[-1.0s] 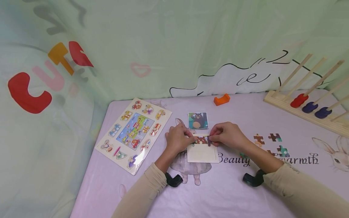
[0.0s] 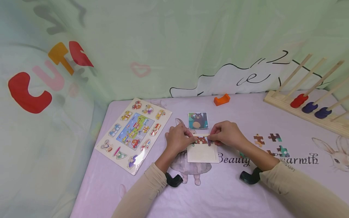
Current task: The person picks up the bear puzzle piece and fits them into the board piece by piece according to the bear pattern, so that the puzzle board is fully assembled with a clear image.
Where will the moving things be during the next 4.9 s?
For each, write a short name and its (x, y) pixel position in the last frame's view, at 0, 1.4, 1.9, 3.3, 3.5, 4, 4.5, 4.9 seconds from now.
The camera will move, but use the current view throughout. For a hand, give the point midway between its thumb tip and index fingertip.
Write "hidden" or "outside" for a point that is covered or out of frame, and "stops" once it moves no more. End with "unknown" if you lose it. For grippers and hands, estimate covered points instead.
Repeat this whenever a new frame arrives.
left hand: (202, 139) (210, 141) (209, 141) (209, 141) (206, 140) (197, 139) (197, 140) (196, 142)
right hand: (218, 137) (221, 138) (219, 138) (221, 139) (221, 139) (221, 139) (222, 138) (240, 131)

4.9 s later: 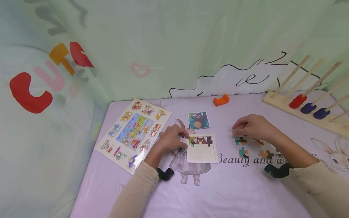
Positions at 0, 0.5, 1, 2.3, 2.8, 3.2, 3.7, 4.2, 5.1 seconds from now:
green and teal jigsaw piece: (240, 140) (240, 140) (239, 141) (224, 134) (211, 135) (205, 139) (198, 141) (195, 144) (194, 145)
right hand: (240, 132) (249, 140) (248, 141) (235, 132) (223, 133) (217, 137) (210, 141) (207, 142) (205, 143)

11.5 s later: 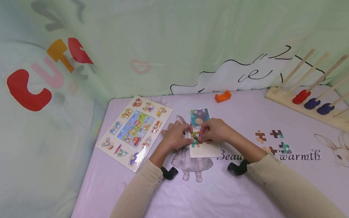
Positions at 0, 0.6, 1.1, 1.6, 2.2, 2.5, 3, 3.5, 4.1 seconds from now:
right hand: (208, 138) (233, 126) (257, 127) (268, 131) (268, 133) (269, 134) (268, 134) (271, 133) (272, 133)

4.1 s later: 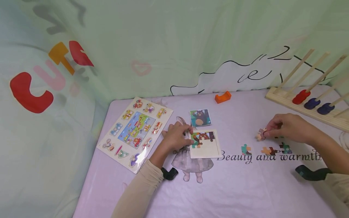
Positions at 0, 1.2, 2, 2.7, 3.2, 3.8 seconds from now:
brown bear-body jigsaw piece: (261, 134) (229, 130) (213, 139) (205, 143) stops
right hand: (272, 133) (238, 129) (221, 135) (214, 139) stops

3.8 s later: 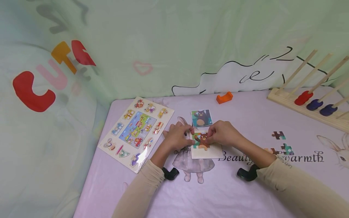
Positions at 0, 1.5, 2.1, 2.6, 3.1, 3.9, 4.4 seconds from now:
right hand: (215, 141) (218, 140) (218, 140) (218, 139) (218, 139) (218, 140) (223, 139)

